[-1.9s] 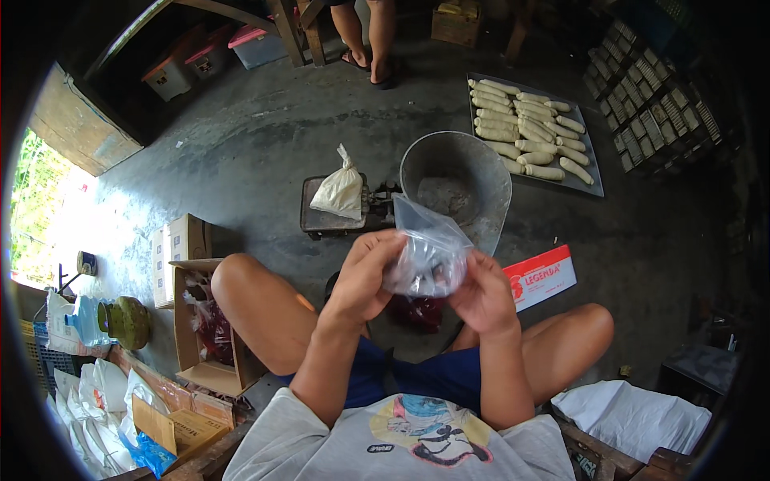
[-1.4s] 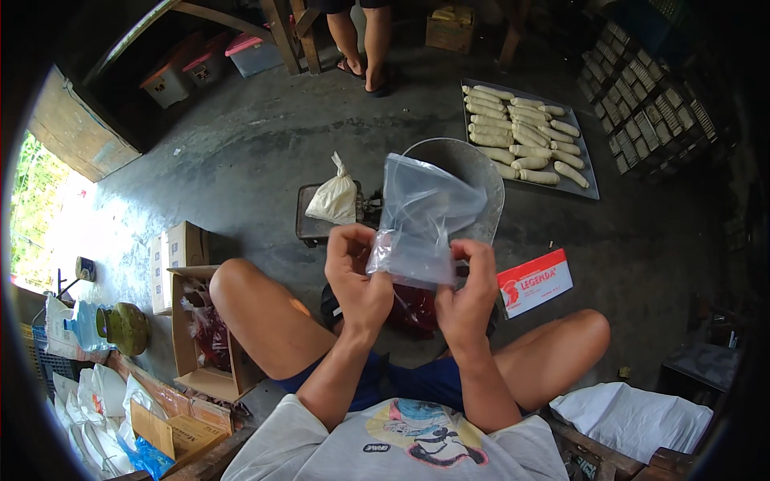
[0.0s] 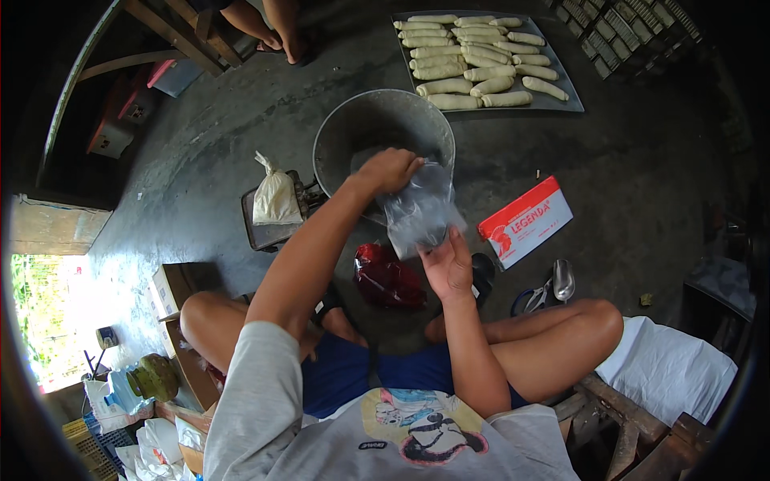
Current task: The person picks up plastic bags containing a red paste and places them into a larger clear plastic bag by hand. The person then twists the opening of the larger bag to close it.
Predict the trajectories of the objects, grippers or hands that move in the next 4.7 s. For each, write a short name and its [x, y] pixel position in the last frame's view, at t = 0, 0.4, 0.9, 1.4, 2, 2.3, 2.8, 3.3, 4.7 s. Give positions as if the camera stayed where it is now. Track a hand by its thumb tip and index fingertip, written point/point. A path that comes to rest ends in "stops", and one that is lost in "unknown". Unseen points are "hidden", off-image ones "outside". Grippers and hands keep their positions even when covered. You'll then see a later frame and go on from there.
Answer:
small clear plastic bag: [419, 210] [397, 200] stops
large bag of red paste: [387, 277] [387, 277] [379, 281] [426, 308] [317, 335] [314, 323] [370, 336] [450, 345] [478, 301]
left hand: [419, 160]/[406, 167] [366, 199]/[358, 213] [370, 266]/[364, 251] [398, 407]/[447, 349] [322, 384]/[311, 361] [305, 368]/[303, 359] [376, 412]/[375, 382] [409, 460]/[427, 302] [467, 292]/[479, 255]
right hand: [460, 231]/[448, 213] [407, 278]/[424, 255] [392, 310]/[390, 296] [425, 342]/[421, 302] [373, 317]/[354, 270] [349, 367]/[319, 336] [401, 411]/[302, 328] [441, 440]/[448, 340] [459, 321]/[465, 277]

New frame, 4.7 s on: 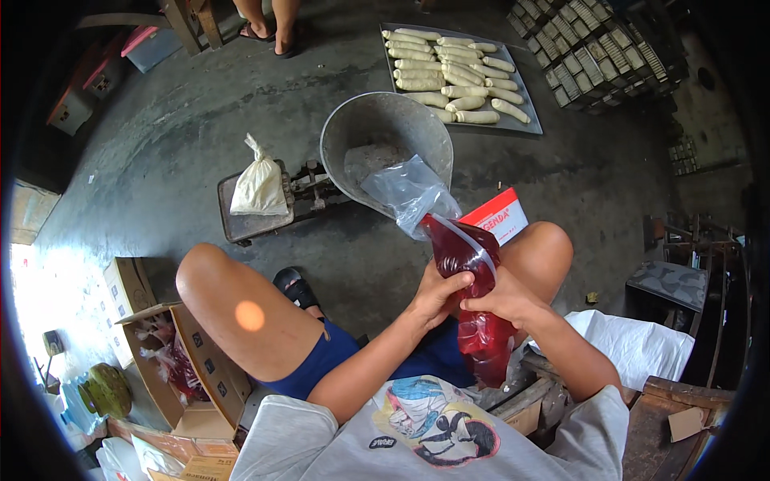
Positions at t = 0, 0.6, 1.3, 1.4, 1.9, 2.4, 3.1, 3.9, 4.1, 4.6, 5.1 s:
large bag of red paste: [473, 289] [463, 282] [462, 280] [466, 281] [466, 278] [468, 272] [468, 272] [471, 284] [468, 279] [468, 280] [473, 265]
left hand: [475, 277]/[473, 248] [472, 264]/[466, 240] [462, 258]/[467, 241] [462, 258]/[467, 239] [460, 249]/[469, 233] [460, 244]/[470, 231] [459, 248]/[471, 237] [466, 264]/[473, 245] [470, 260]/[472, 240] [468, 258]/[470, 241] [507, 269]/[468, 219]
right hand: [460, 306]/[459, 268] [455, 291]/[480, 228] [450, 290]/[455, 254] [452, 290]/[453, 258] [454, 283]/[452, 253] [460, 283]/[451, 251] [463, 285]/[450, 259] [469, 300]/[478, 257] [459, 298]/[460, 261] [458, 298]/[455, 267] [466, 294]/[467, 248]

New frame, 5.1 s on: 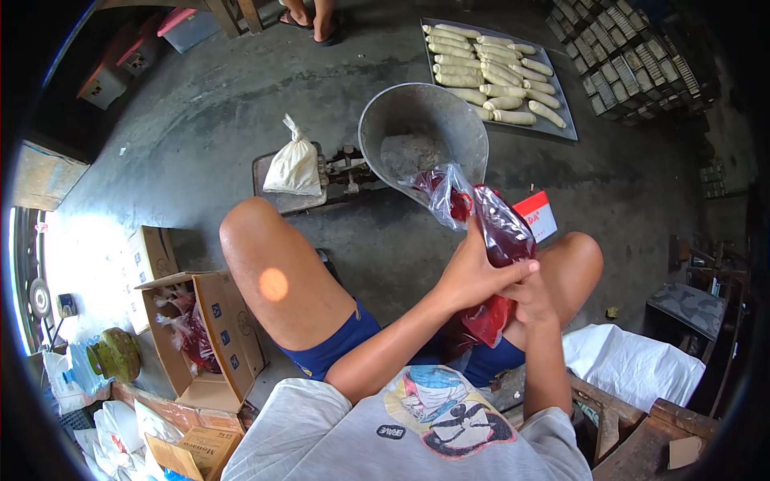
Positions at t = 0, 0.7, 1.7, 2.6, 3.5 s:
large bag of red paste: [499, 259] [522, 297] [487, 267] [477, 262] [532, 298]
left hand: [533, 265]/[498, 212] [451, 254]/[443, 215] [505, 271]/[500, 246] [494, 261]/[491, 246] [429, 240]/[414, 196]
right hand: [490, 288]/[494, 242] [542, 304]/[527, 263] [470, 294]/[481, 261] [468, 291]/[473, 268] [519, 315]/[520, 272]

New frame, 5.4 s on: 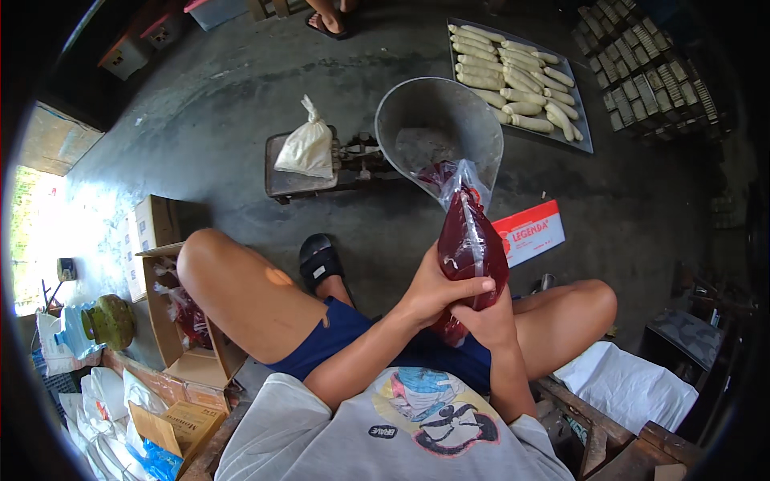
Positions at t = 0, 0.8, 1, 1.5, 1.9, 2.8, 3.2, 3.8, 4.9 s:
small clear plastic bag: [455, 183] [455, 183] [455, 183] [455, 183] [455, 183] [455, 183] [455, 183] [463, 193] [491, 182]
large bag of red paste: [470, 259] [496, 260] [495, 258] [495, 262] [445, 236] [382, 231] [385, 231] [389, 251] [389, 251]
left hand: [489, 284]/[475, 237] [515, 276]/[509, 251] [514, 273]/[507, 248] [512, 276]/[503, 250] [471, 271]/[436, 215] [384, 247]/[358, 244] [386, 248]/[351, 240] [446, 186]/[440, 177] [468, 126]/[455, 129]
right hand: [449, 301]/[458, 264] [476, 299]/[488, 266] [476, 295]/[485, 264] [474, 303]/[483, 267] [424, 301]/[431, 249] [389, 266]/[399, 242] [389, 269]/[406, 241] [488, 177]/[483, 172] [517, 154]/[534, 169]

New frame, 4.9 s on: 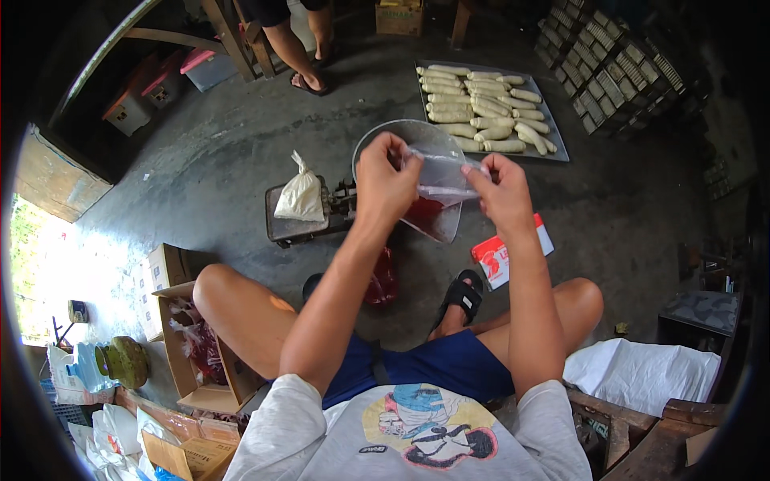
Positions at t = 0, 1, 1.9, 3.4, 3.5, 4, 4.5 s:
small clear plastic bag: [433, 196] [459, 208] [451, 331] [467, 399] [443, 390] [436, 368] [397, 265]
left hand: [417, 156]/[406, 162] [478, 137]/[446, 137] [457, 348]/[458, 335] [463, 385]/[491, 363] [456, 380]/[484, 357] [434, 360]/[447, 355] [457, 301]/[455, 299]
right hand: [464, 171]/[482, 180] [435, 247]/[440, 167] [414, 342]/[418, 332] [666, 289]/[587, 368] [583, 346]/[528, 368] [609, 378]/[527, 369] [416, 290]/[390, 208]

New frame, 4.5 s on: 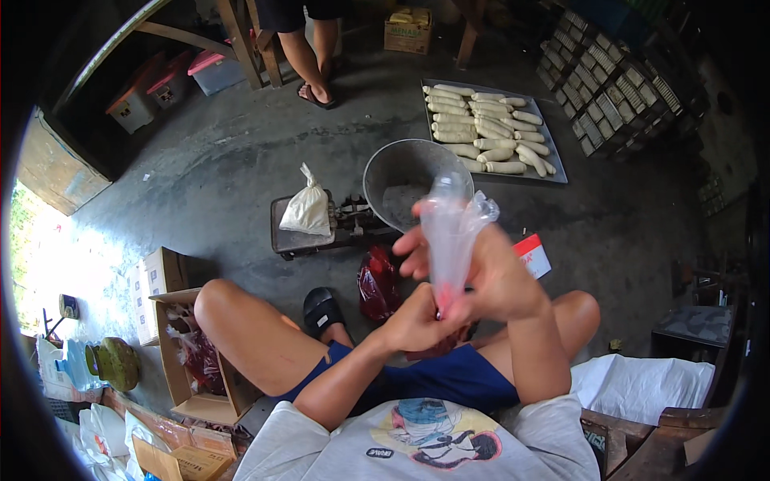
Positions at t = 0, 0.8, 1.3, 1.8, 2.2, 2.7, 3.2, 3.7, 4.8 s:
small clear plastic bag: [448, 283] [468, 239] [394, 274] [354, 274] [429, 322] [394, 260] [413, 249] [428, 262] [432, 313]
left hand: [472, 317]/[469, 316] [427, 312]/[423, 313] [375, 267]/[394, 269] [400, 325]/[412, 319] [417, 295]/[424, 284] [381, 253]/[364, 247] [410, 271]/[410, 259] [413, 264]/[411, 266] [397, 275]/[395, 293]
right hand: [453, 307]/[422, 226] [440, 292]/[437, 262] [377, 290]/[386, 289] [430, 266]/[426, 267] [399, 260]/[397, 259] [400, 266]/[391, 247] [415, 268]/[417, 254] [419, 247]/[437, 246] [419, 280]/[435, 268]

